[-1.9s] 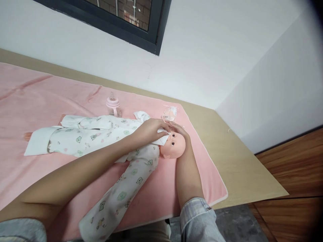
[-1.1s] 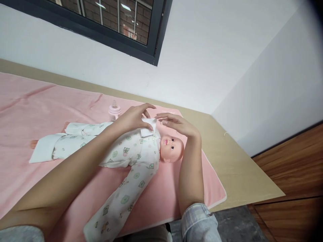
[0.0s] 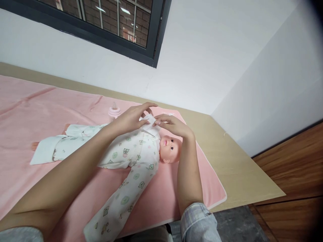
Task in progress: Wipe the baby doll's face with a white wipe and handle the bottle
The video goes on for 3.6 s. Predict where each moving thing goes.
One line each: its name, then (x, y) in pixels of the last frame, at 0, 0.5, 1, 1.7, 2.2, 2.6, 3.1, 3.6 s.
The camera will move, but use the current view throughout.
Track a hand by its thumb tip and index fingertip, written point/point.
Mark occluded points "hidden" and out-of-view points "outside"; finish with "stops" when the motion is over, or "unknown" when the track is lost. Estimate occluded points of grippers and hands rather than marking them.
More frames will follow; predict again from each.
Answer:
white wipe: (149, 122) (175, 123) (167, 112) (168, 117) (168, 117) (168, 117) hidden hidden
baby bottle with pink collar: (115, 112) (115, 112) (115, 112) (115, 112) (114, 114) (120, 106) (152, 113) (157, 115)
clear bottle cap: hidden hidden hidden (179, 130) (179, 134) (183, 128) (180, 106) (168, 111)
left hand: (150, 122)/(157, 107) (144, 107)/(145, 97) (125, 93)/(125, 89) (111, 114)/(109, 98) (116, 119)/(116, 111) (125, 111)/(123, 100) (153, 125)/(157, 103) (159, 126)/(158, 102)
right hand: (156, 123)/(154, 127) (179, 121)/(177, 118) (169, 118)/(170, 112) (179, 128)/(179, 125) (177, 134)/(184, 128) (178, 126)/(185, 123) (171, 112)/(185, 92) (153, 121)/(172, 97)

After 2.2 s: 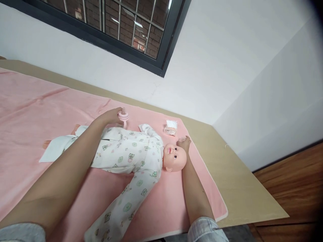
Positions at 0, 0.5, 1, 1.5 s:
baby bottle with pink collar: (123, 118) (132, 113) (167, 123) (172, 125)
clear bottle cap: (181, 142) (186, 137) (189, 118) (177, 121)
left hand: (123, 123)/(123, 116) (133, 116)/(132, 105) (161, 132)/(166, 112) (167, 134)/(167, 112)
right hand: (179, 142)/(186, 136) (181, 134)/(188, 131) (180, 123)/(194, 105) (163, 130)/(181, 108)

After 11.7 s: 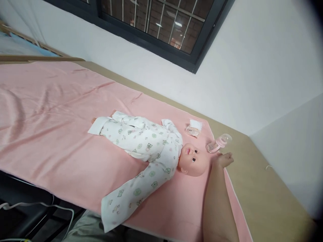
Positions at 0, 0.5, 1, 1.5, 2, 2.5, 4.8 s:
baby bottle with pink collar: (217, 145) (217, 145) (217, 145) (216, 143) (216, 142) (201, 123) (137, 105)
clear bottle cap: (226, 139) (226, 139) (226, 139) (226, 138) (226, 137) (222, 115) (208, 146)
right hand: (230, 154)/(227, 154) (233, 151)/(229, 151) (231, 141)/(234, 139) (219, 140)/(230, 136) (219, 138)/(231, 135) (212, 119)/(232, 107) (208, 142)/(216, 142)

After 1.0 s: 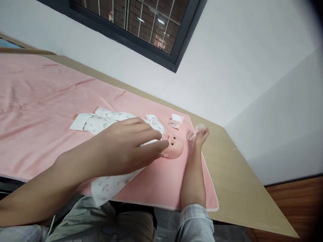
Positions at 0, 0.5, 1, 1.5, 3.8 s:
baby bottle with pink collar: (194, 134) (193, 133) (193, 132) (175, 114) (120, 102)
clear bottle cap: (200, 128) (200, 128) (200, 127) (188, 107) (188, 137)
left hand: (156, 147)/(160, 149) (163, 128)/(168, 125) (156, 120)/(162, 117) (166, 116)/(170, 100) (129, 107)/(120, 95)
right hand: (204, 130)/(207, 128) (195, 130)/(203, 126) (195, 128)/(204, 125) (180, 110)/(197, 100) (187, 132)/(194, 133)

